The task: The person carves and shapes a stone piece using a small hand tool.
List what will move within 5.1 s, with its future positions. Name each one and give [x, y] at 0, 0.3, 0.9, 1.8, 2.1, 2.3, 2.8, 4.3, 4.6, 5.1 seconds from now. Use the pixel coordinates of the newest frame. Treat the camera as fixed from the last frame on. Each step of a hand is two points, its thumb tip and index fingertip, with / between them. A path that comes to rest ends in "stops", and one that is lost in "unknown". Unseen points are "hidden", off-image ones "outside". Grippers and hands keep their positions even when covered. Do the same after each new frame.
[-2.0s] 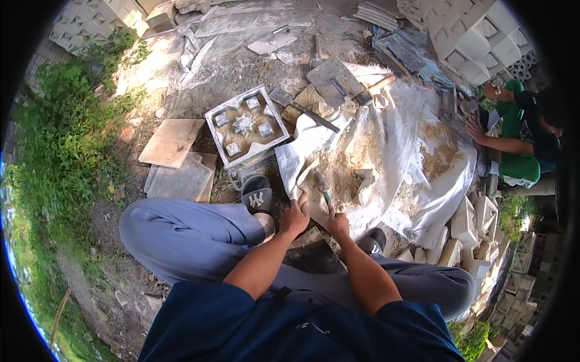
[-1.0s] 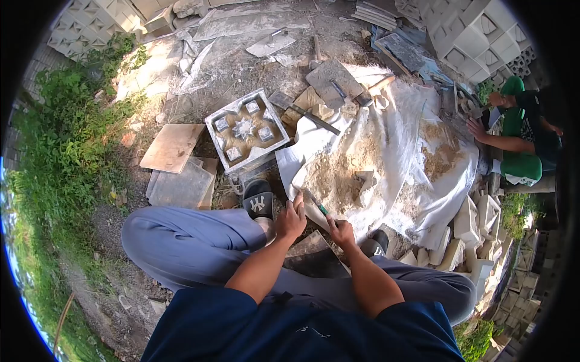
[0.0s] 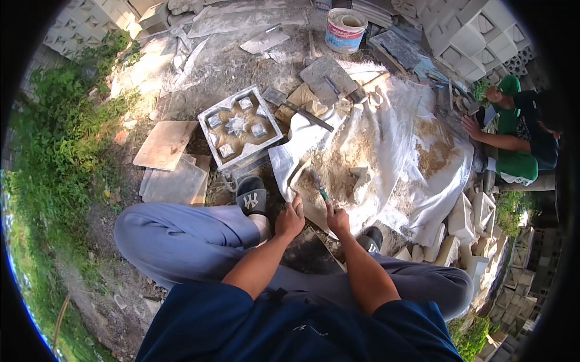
green-handled small trowel: [322, 189] [321, 180] [312, 202] [324, 190] [328, 177] [325, 189] [323, 191] [326, 184] [321, 191] [318, 187]
right hand: [328, 202]/[334, 216] [326, 195]/[330, 210] [322, 212]/[330, 228] [327, 201]/[332, 217] [331, 193]/[332, 211] [331, 199]/[334, 215] [329, 203]/[333, 220] [329, 198]/[331, 215] [327, 204]/[330, 220] [324, 200]/[329, 218]

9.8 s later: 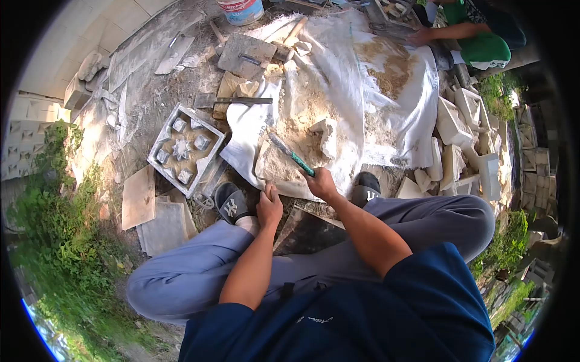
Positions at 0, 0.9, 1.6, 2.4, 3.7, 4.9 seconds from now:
green-handled small trowel: [293, 156] [322, 164] [317, 150] [310, 160] [310, 162] [303, 156]
crumbling beige stone piece: hidden [280, 151] [277, 155] [273, 150] [262, 152] [274, 153]
right hand: [303, 175]/[313, 182] [325, 178]/[327, 198] [323, 162]/[328, 184] [316, 168]/[323, 190] [313, 173]/[322, 182] [309, 165]/[316, 183]

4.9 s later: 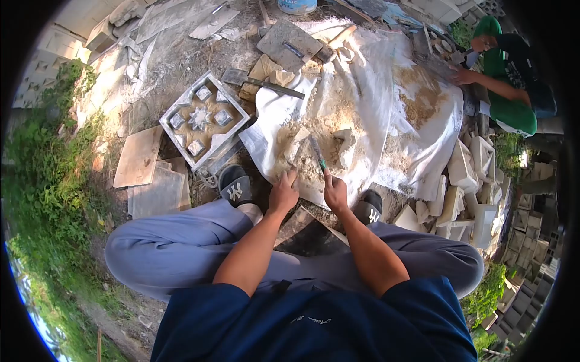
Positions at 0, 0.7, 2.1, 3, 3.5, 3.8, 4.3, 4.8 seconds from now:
green-handled small trowel: [321, 159] [318, 163] [309, 173] [316, 166] [337, 150] [331, 158] [324, 158] [313, 167]
crumbling beige stone piece: [294, 148] [292, 149] [290, 149] [276, 147] [293, 150] stops
left hand: [298, 179]/[289, 173] [298, 181]/[285, 174] [293, 181]/[284, 178] [283, 183]/[271, 175] [294, 180]/[285, 180] stops
right hand: [325, 170]/[326, 189] [324, 172]/[329, 192] [319, 182]/[327, 197] [323, 176]/[331, 194] [340, 162]/[338, 184] [335, 168]/[337, 190] [329, 169]/[332, 188] [320, 176]/[327, 194]

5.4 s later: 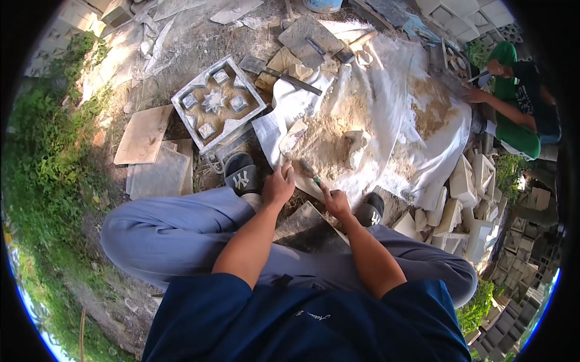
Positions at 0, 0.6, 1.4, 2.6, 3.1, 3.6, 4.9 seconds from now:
green-handled small trowel: [314, 177] [310, 171] [327, 176] [321, 177] [333, 182] [346, 176] [335, 178]
right hand: [322, 184]/[331, 200] [318, 182]/[327, 200] [334, 187]/[337, 204] [329, 183]/[334, 201] [339, 191]/[344, 207] [349, 187]/[347, 204] [341, 188]/[345, 206]

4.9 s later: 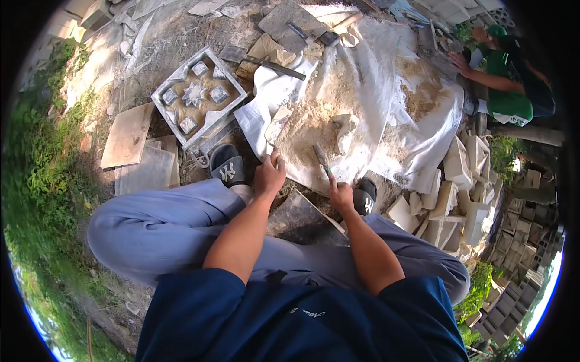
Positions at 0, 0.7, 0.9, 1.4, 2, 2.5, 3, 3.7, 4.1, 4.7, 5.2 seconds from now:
green-handled small trowel: [324, 165] [330, 154] [323, 162] [327, 159] [324, 167] [325, 164] [326, 157] [326, 163] [315, 169] [316, 157] [311, 157]
right hand: [331, 174]/[336, 192] [334, 167]/[335, 186] [330, 172]/[334, 190] [334, 170]/[336, 188] [331, 176]/[334, 191] [333, 173]/[338, 190] [333, 168]/[336, 186] [335, 172]/[337, 188] [322, 176]/[329, 191] [323, 168]/[329, 185] [319, 168]/[324, 186]

